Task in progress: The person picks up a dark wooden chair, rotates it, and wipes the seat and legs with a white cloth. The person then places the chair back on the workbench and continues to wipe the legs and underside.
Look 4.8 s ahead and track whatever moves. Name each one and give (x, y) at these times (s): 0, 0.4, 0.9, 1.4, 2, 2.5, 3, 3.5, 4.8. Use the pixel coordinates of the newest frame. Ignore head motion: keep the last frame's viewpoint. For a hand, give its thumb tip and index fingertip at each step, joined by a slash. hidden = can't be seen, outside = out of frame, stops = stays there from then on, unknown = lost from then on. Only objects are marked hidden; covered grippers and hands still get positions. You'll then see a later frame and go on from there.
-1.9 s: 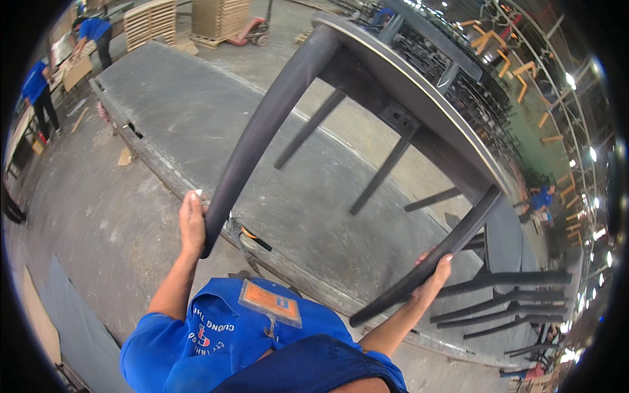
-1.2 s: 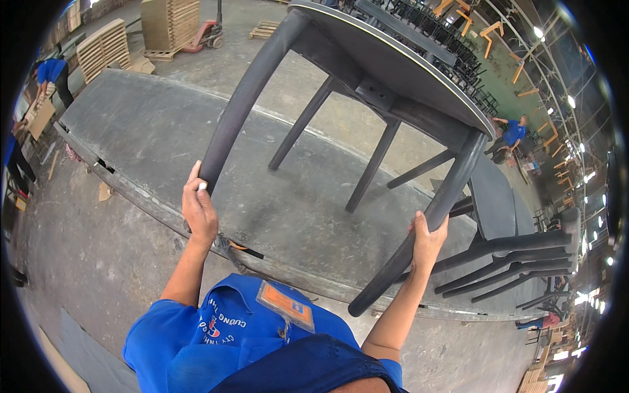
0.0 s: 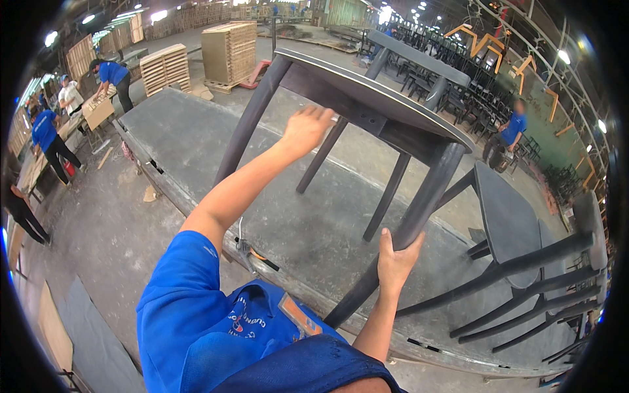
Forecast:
dark wooden chair: (371, 110) (373, 112) (369, 107) (369, 102) (371, 100) (367, 90) (362, 94) (357, 97) (354, 94)
white chalk stick: (304, 96) (296, 90) (419, 165) (402, 148) (411, 147) (280, 125) (417, 159) (417, 164) (404, 165)
left hand: (330, 127)/(325, 119) (295, 94)/(295, 87) (415, 166)/(419, 159) (399, 151)/(400, 142) (405, 148)/(408, 144) (277, 127)/(280, 123) (411, 162)/(416, 152) (410, 167)/(414, 154) (403, 169)/(399, 162)
right hand: (387, 230)/(410, 226) (384, 223)/(407, 221) (390, 216)/(410, 212) (396, 217)/(415, 213) (400, 213)/(419, 209) (403, 187)/(413, 188) (381, 198)/(400, 196) (361, 205)/(388, 197) (355, 195)/(382, 190)

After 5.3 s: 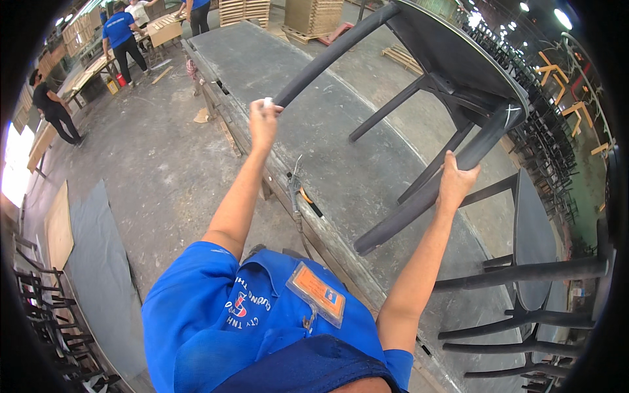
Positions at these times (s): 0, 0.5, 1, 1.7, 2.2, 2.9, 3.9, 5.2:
dark wooden chair: (457, 84) (438, 70) (433, 84) (430, 66) (426, 68) (364, 72) (417, 60) (425, 73)
white chalk stick: (267, 101) (278, 122) (294, 75) (288, 78) (306, 126) (231, 155) (284, 68) (284, 62)
left hand: (271, 103)/(268, 102) (274, 121)/(275, 112) (296, 76)/(294, 74) (289, 78)/(286, 76) (302, 125)/(307, 133) (228, 157)/(236, 160) (284, 67)/(283, 68) (284, 63)/(283, 63)
right hand: (450, 152)/(466, 156) (465, 153)/(473, 159) (397, 211)/(409, 207) (375, 223)/(385, 225) (287, 202)/(308, 199) (418, 165)/(411, 165) (449, 145)/(444, 159) outside

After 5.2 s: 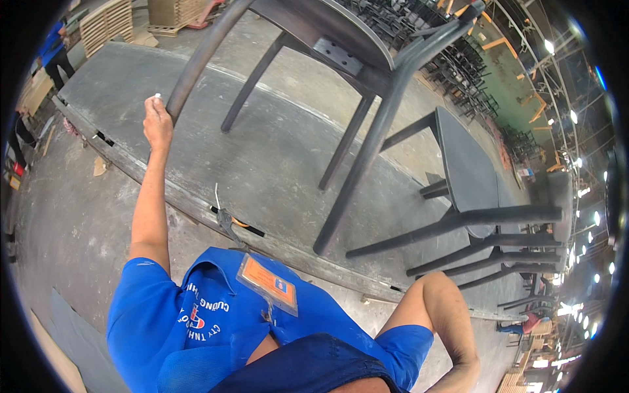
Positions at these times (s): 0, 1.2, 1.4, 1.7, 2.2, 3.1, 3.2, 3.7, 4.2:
dark wooden chair: (329, 49) (328, 42) (330, 42) (323, 45) (309, 38) (302, 34) (302, 36) (301, 34) (283, 45)
white chalk stick: (157, 96) (166, 82) (162, 89) (154, 106) (150, 114) (146, 122) (147, 116) (145, 110) (121, 68)
left hand: (157, 99)/(157, 97) (164, 85)/(164, 85) (161, 92)/(161, 90) (151, 109)/(152, 106) (148, 117)/(148, 113) (145, 125)/(145, 121) (146, 120)/(145, 116) (145, 113)/(145, 110) (122, 71)/(120, 64)
right hand: outside outside outside (409, 127)/(415, 125) (385, 107)/(401, 106) (384, 109)/(395, 111) (375, 110)/(387, 113) (356, 130)/(379, 130) (321, 150)/(357, 142)

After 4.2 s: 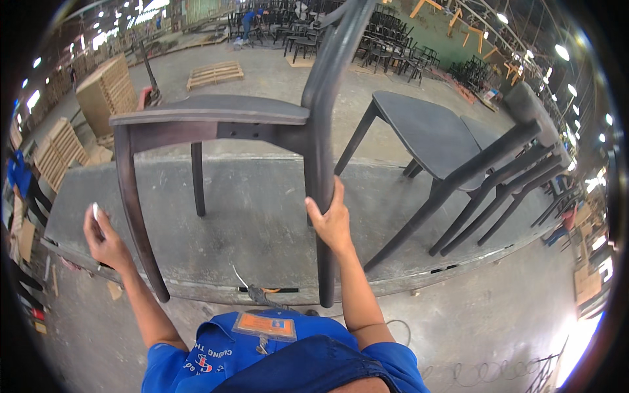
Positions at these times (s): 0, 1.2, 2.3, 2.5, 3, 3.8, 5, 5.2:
dark wooden chair: (226, 123) (256, 145) (217, 113) (226, 105) (229, 95) (206, 111) (192, 109) (189, 107)
white chalk stick: (95, 210) (323, 47) (130, 147) (106, 172) (132, 282) (141, 261) (138, 252) (139, 250)
left hand: (98, 213)/(93, 207) (323, 48)/(322, 44) (114, 62)/(112, 52) (105, 169)/(114, 172) (132, 279)/(131, 277) (145, 262)/(135, 257) (139, 254)/(138, 250) (142, 254)/(139, 248)
right hand: (308, 200)/(336, 176) (286, 249)/(307, 220) (297, 181)/(315, 165) (299, 161)/(310, 152) (301, 146)/(311, 140) (300, 148)/(309, 140) (316, 149)/(325, 150) (315, 148)/(324, 149)

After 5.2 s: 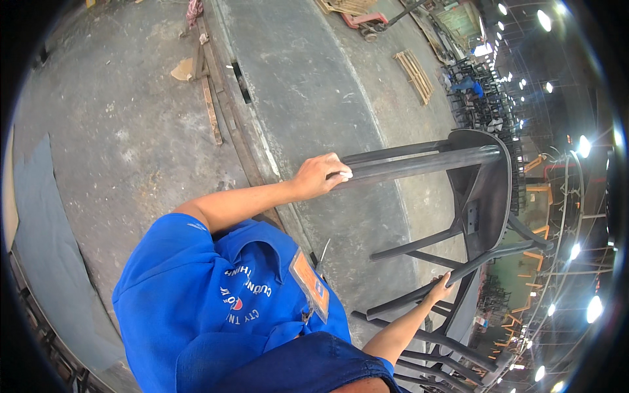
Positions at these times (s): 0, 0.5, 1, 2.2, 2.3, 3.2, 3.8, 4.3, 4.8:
dark wooden chair: (480, 201) (477, 202) (465, 208) (459, 188) (454, 186) (449, 192) (488, 212) stops
white chalk stick: (346, 175) (335, 148) (433, 135) (362, 271) (357, 268) (393, 235) (422, 205) (417, 202) (379, 207)
left hand: (344, 179)/(348, 174) (332, 152)/(336, 148) (434, 141)/(429, 133) (362, 271)/(358, 274) (355, 270)/(351, 276) (337, 236)/(336, 247) (418, 205)/(422, 200) (415, 203)/(418, 195) (376, 209)/(376, 202)
right hand: (450, 272)/(448, 275) (446, 272)/(447, 274) (379, 292)/(383, 298) (323, 286)/(339, 282) (308, 293)/(337, 281) (429, 281)/(413, 274) (441, 273)/(447, 273) (441, 270)/(448, 270) (433, 274)/(438, 272)

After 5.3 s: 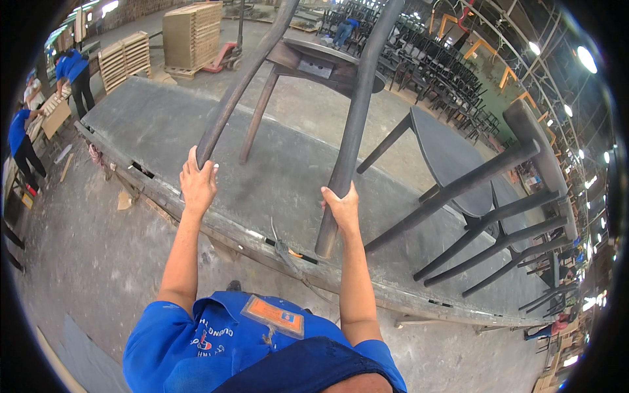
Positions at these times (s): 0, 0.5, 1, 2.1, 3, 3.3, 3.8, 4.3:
dark wooden chair: (319, 69) (315, 68) (315, 61) (289, 88) (304, 62) (299, 70) (271, 81) (267, 84)
white chalk stick: (216, 166) (206, 191) (209, 176) (224, 129) (214, 191) (246, 227) (181, 243) (178, 253)
left hand: (214, 169)/(211, 164) (204, 194)/(201, 190) (208, 180)/(205, 174) (221, 132)/(218, 128) (217, 193)/(219, 186) (243, 230)/(255, 234) (179, 245)/(187, 250) (174, 253)/(183, 258)
right hand: (324, 186)/(334, 181) (315, 198)/(325, 190) (324, 179)/(335, 174) (341, 146)/(348, 146) (296, 199)/(310, 194) (250, 223)/(270, 215) (297, 184)/(309, 173) (356, 149)/(331, 152)

